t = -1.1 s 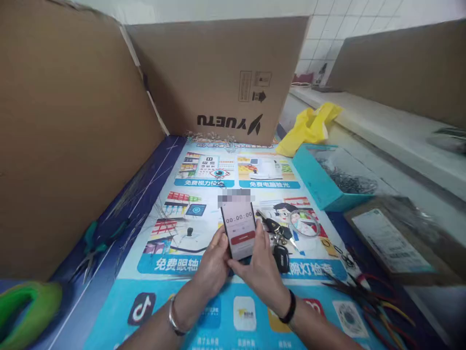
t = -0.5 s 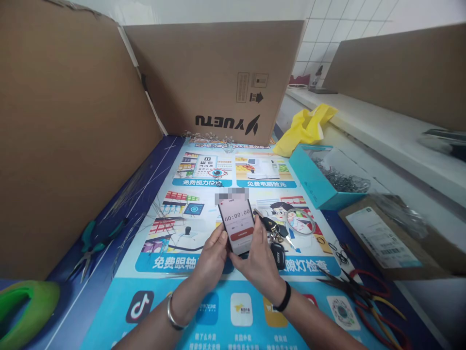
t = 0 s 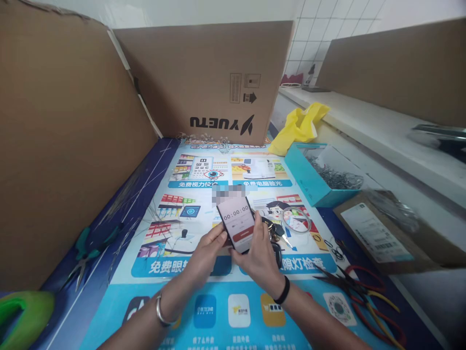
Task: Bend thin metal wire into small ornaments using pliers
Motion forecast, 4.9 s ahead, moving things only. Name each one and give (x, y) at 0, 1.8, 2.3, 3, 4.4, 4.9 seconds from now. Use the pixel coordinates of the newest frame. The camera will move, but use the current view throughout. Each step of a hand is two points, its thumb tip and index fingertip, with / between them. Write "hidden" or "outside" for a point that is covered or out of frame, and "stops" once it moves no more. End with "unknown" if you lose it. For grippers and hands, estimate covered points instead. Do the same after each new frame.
black smartphone: (237, 220) (458, 168) (465, 164) outside stops
bunch of keys with black fob: (274, 238) (274, 238) (274, 238) (271, 235) outside hidden
right hand: (235, 246)/(259, 211) outside (463, 176)/outside (279, 234)/(271, 219) outside unknown

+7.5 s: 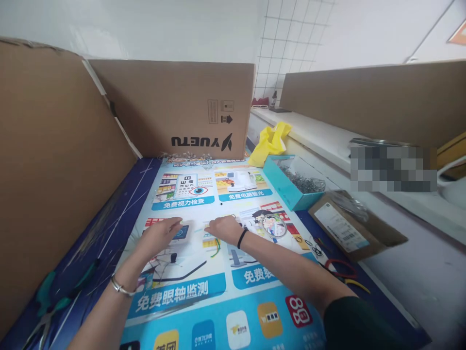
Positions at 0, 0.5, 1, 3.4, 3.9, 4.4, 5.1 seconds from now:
cluster of small black rings: (208, 228) hidden hidden (277, 206) stops
thin silver wire strands: hidden hidden hidden hidden (163, 218) (198, 203) (207, 210)
left hand: (181, 226)/(183, 221) (185, 226)/(186, 222) (186, 227)/(187, 223) (136, 251)/(140, 254) (156, 223)/(161, 222) (200, 207)/(201, 207) (207, 218)/(211, 219)
right hand: (206, 227)/(214, 226) (219, 209)/(220, 202) (222, 218)/(229, 214) unknown

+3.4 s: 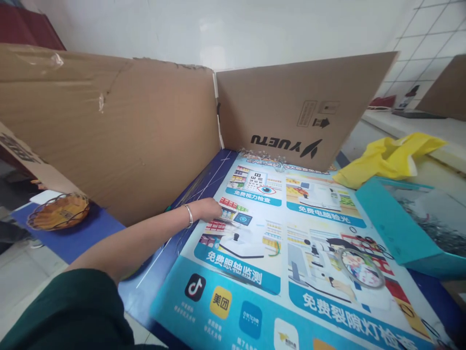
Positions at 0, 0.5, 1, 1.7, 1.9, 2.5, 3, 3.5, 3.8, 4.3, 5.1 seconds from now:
thin silver wire strands: hidden (241, 201) (274, 200) (278, 211) (285, 209) (294, 201) (316, 193) (276, 201) (256, 207) (232, 241) (251, 215)
left hand: (213, 217)/(214, 221) (235, 202)/(238, 204) (276, 205)/(276, 205) (276, 218)/(279, 220) (263, 204)/(266, 204) unknown

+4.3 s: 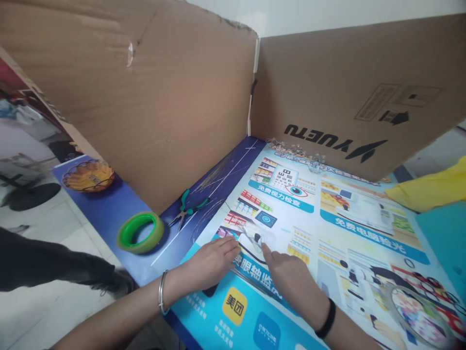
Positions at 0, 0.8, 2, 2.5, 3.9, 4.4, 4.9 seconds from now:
thin silver wire strands: (251, 240) (277, 217) (295, 231) (273, 239) (299, 288) (308, 218) (299, 217)
thin silver wire: hidden hidden (226, 179) (239, 191) (260, 167) (297, 197) (295, 206)
left hand: (234, 264)/(243, 253) (224, 212)/(214, 206) (229, 194)/(226, 191) (241, 191)/(239, 189) (267, 183)/(262, 179) (294, 210)/(298, 210) (297, 218)/(304, 220)
right hand: (279, 262)/(263, 245) (285, 230)/(285, 234) (312, 252)/(308, 246) (302, 277)/(291, 260) (332, 321)/(329, 330) (304, 235)/(304, 239) (292, 235)/(289, 241)

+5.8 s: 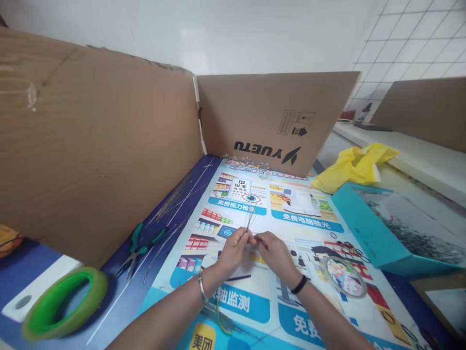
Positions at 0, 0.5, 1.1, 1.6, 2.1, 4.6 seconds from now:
thin silver wire strands: (249, 226) (265, 222) (266, 230) (271, 230) (273, 235) (254, 233)
left hand: (250, 231)/(255, 240) (260, 238)/(257, 253) (262, 241)/(261, 254) (257, 243)/(256, 253) (258, 249)/(257, 258) (209, 239)/(207, 235)
right hand: (261, 241)/(255, 241) (259, 234)/(256, 236) (269, 228)/(265, 224) (291, 217)/(288, 217) (295, 225)/(292, 222) unknown

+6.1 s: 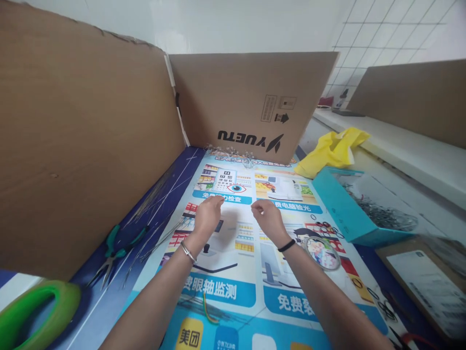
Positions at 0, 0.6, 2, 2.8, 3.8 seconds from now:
thin silver wire strands: (239, 204) (235, 211) (241, 213) (242, 207) (247, 209)
left hand: (221, 203)/(226, 202) (228, 204)/(226, 206) (236, 208)/(234, 207) (207, 184)/(205, 182) (227, 209)/(235, 210)
right hand: (255, 210)/(252, 211) (242, 206)/(246, 208) (246, 204)/(249, 206) (246, 204)/(249, 207) (253, 208)/(255, 210)

